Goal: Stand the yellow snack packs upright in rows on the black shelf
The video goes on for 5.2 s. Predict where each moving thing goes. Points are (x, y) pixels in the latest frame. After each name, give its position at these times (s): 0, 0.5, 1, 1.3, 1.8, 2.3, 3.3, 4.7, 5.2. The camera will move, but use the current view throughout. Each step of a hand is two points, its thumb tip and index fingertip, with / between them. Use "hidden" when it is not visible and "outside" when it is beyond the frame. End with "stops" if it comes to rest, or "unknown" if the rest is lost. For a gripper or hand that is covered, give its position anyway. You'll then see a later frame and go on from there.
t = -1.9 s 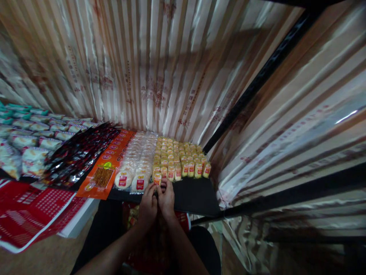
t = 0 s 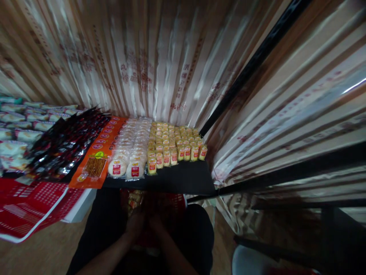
yellow snack pack with red label: hidden (161, 211) (169, 196) (171, 180) (162, 165) (160, 165) (160, 168) stops
left hand: (140, 218)/(146, 212) (155, 223)/(161, 214) (164, 210)/(168, 200) (168, 198)/(172, 184) (162, 183)/(164, 170) (162, 182)/(163, 171) unknown
right hand: (144, 214)/(144, 214) (161, 214)/(161, 209) (172, 201)/(175, 190) (175, 183)/(177, 175) (166, 168)/(167, 161) (166, 169)/(165, 163) unknown

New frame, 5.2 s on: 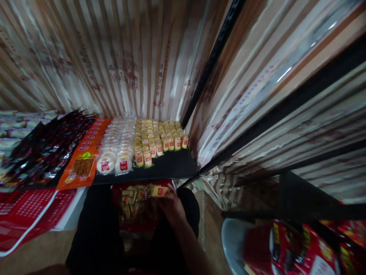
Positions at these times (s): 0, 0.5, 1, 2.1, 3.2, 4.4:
yellow snack pack with red label: (159, 191) (164, 175) (166, 160) (155, 154) stops
right hand: (166, 193)/(166, 185) (168, 178)/(171, 169) (168, 159)/(168, 153) (160, 157)/(157, 153) (156, 157)/(158, 152) (139, 203)/(137, 205)

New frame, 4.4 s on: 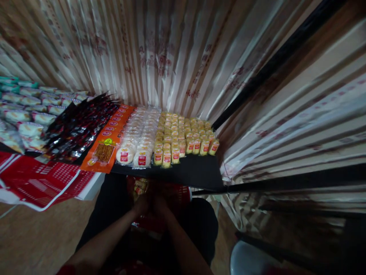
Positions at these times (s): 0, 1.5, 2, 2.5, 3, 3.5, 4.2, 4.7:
yellow snack pack with red label: hidden hidden (168, 200) (185, 184) (194, 168) (197, 158) (194, 152) (192, 152)
left hand: (149, 201)/(154, 201) (151, 197)/(154, 193) (162, 207)/(161, 199) (180, 193)/(178, 188) (188, 180)/(189, 170) (193, 169)/(192, 160) (193, 164)/(193, 158) (194, 167)/(194, 161)
right hand: (151, 201)/(148, 203) (162, 192)/(164, 189) (171, 203)/(175, 192) (185, 192)/(187, 182) (194, 173)/(195, 165) (198, 161)/(201, 158) (196, 159)/(196, 154) (196, 160)/(193, 154)

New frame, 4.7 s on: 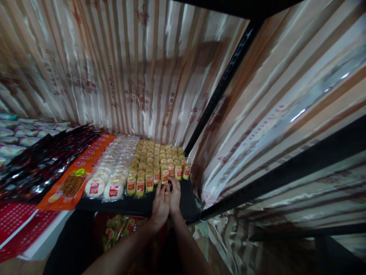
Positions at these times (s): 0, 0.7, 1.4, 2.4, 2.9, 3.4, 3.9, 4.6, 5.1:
yellow snack pack with red label: (149, 183) (149, 181) (155, 183) (189, 180) (189, 181) (187, 178) stops
left hand: (166, 192)/(168, 186) (144, 201)/(147, 188) (147, 202)/(151, 185) (184, 178)/(190, 173) (186, 172)/(194, 172) (187, 167)/(190, 171) (186, 166)/(188, 170) (183, 171)/(192, 168) (169, 194)/(176, 186)
right hand: (169, 185)/(167, 178) (154, 187)/(154, 178) (154, 189)/(159, 180) (188, 186)/(194, 180) (188, 186)/(193, 180) (187, 183)/(191, 176) (186, 180)/(189, 174) (185, 180)/(190, 173) (185, 184)/(191, 176)

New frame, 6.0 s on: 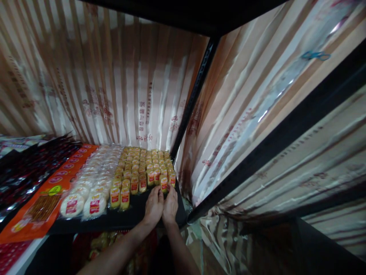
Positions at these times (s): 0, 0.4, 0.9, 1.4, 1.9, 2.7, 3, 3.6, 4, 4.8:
yellow snack pack with red label: (125, 199) (125, 199) (125, 199) (125, 199) (125, 199) (144, 191) (157, 184) (156, 182) stops
left hand: (160, 194)/(161, 187) (163, 191)/(164, 184) (163, 193)/(164, 186) (163, 196)/(165, 186) (140, 210)/(141, 196) (140, 204)/(142, 194) (152, 194)/(153, 186) (153, 188)/(154, 182) (154, 191)/(155, 183) (157, 189)/(159, 185)
right hand: (166, 192)/(167, 183) (169, 191)/(168, 183) (171, 189)/(174, 181) (170, 189)/(172, 181) (152, 196)/(150, 189) (149, 197)/(148, 192) (160, 193)/(159, 186) (162, 193)/(160, 184) (166, 191)/(165, 184) (167, 192)/(165, 184)

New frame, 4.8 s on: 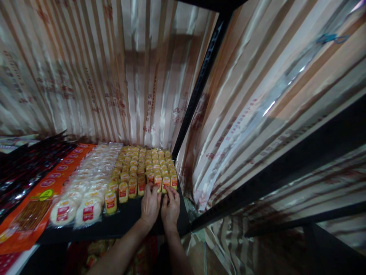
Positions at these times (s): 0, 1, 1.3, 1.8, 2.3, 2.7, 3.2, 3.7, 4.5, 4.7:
yellow snack pack with red label: (111, 203) (111, 203) (111, 203) (111, 203) (112, 202) (136, 194) (150, 189) (151, 190) (151, 187) (151, 187)
left hand: (157, 193)/(159, 188) (157, 193)/(160, 191) (157, 192)/(160, 187) (128, 207)/(129, 197) (109, 214)/(106, 200) (132, 203)/(130, 193) (146, 193)/(146, 183) (151, 196)/(147, 185) (153, 192)/(146, 179) (153, 191)/(146, 178)
right hand: (168, 196)/(165, 187) (168, 196)/(165, 186) (167, 196)/(165, 187) (163, 197)/(160, 189) (121, 211)/(117, 199) (142, 203)/(139, 193) (160, 193)/(156, 185) (161, 179)/(159, 174) (160, 177)/(157, 178) (162, 178)/(158, 173)

